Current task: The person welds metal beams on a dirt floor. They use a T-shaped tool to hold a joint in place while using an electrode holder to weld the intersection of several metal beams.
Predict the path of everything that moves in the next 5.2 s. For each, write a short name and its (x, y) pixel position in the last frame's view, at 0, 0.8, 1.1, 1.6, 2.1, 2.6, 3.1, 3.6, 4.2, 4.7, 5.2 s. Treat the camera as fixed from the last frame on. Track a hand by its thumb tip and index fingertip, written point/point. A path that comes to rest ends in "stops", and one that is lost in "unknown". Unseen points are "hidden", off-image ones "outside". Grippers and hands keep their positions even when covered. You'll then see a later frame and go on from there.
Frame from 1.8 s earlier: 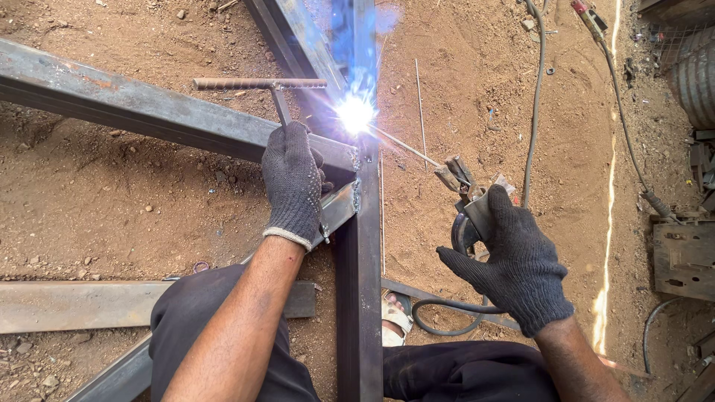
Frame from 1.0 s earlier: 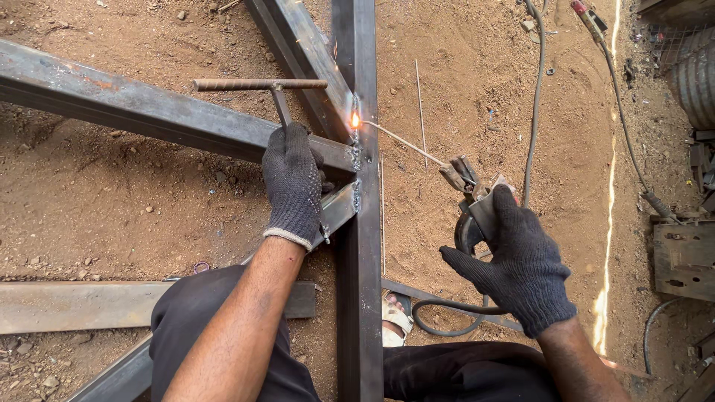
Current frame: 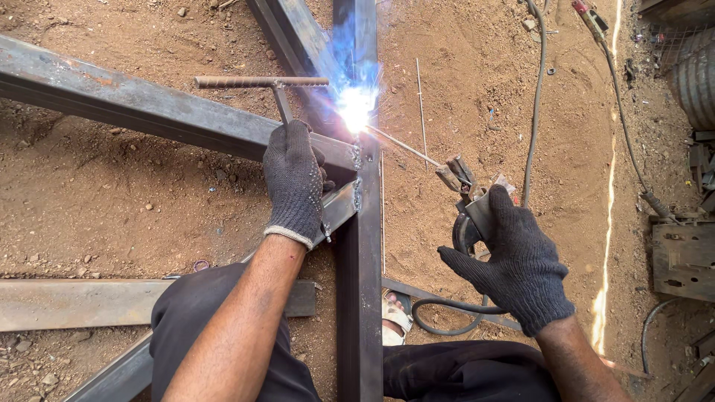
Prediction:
right hand: (444, 255)/(494, 193) (445, 256)/(494, 198) (445, 255)/(496, 190) (444, 255)/(494, 191) (446, 256)/(497, 193) (445, 256)/(493, 196) (444, 257)/(491, 195) (446, 258)/(491, 197) (447, 258)/(493, 193) (445, 258)/(491, 192) (445, 258)/(485, 205)

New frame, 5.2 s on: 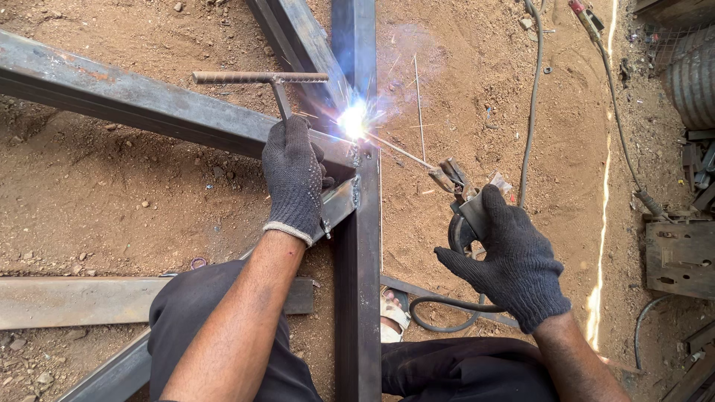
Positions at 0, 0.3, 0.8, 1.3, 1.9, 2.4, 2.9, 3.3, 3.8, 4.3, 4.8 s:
electrode holder with welding rod: (466, 199) (469, 199) (465, 200) (476, 196) (467, 199) (464, 199) (468, 198) (466, 198) (464, 199) (481, 209) (473, 206)
right hand: (442, 257)/(482, 204) (444, 257)/(489, 195) (442, 257)/(485, 194) (445, 255)/(490, 198) (442, 257)/(487, 193) (442, 256)/(485, 190) (442, 257)/(490, 192) (443, 257)/(487, 192) (441, 257)/(483, 191) (452, 265)/(501, 202) (447, 263)/(493, 200)

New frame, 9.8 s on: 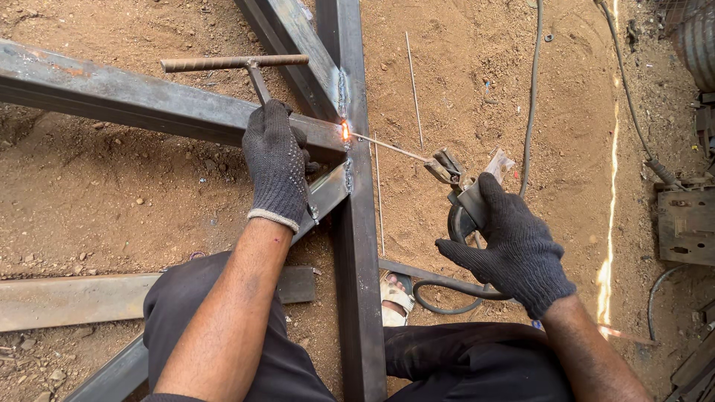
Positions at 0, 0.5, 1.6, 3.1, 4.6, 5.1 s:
right hand: (440, 248)/(483, 182) (439, 249)/(478, 188) (438, 249)/(481, 184) (438, 247)/(482, 181) (436, 254)/(464, 209) (438, 252)/(479, 187)

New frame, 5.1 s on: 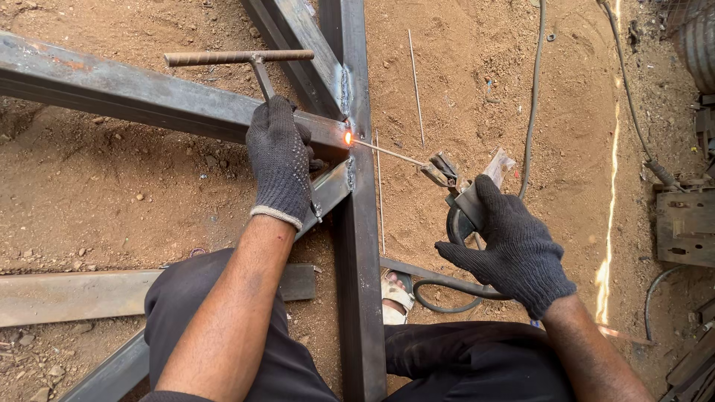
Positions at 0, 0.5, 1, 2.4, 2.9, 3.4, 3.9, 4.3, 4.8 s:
T-shaped rebar tool: (260, 70) (258, 69) (258, 68) (264, 174) (240, 99) (258, 83) stops
electrode holder with welding rod: (459, 190) (456, 190) (454, 192) (454, 257) (477, 237) (465, 225) (463, 225) (460, 221) (462, 216)
left hand: (278, 96)/(296, 108) (278, 97)/(296, 105) (276, 96)/(295, 107) (281, 194)/(293, 196) (263, 130)/(278, 136) (279, 116)/(293, 118) stops
right hand: (439, 251)/(481, 185) (438, 252)/(480, 184) (438, 253)/(480, 184) (438, 315)/(473, 247) (464, 299)/(496, 220) (449, 286)/(482, 203) (449, 288)/(483, 207) (444, 283)/(478, 206) (445, 277)/(481, 202)

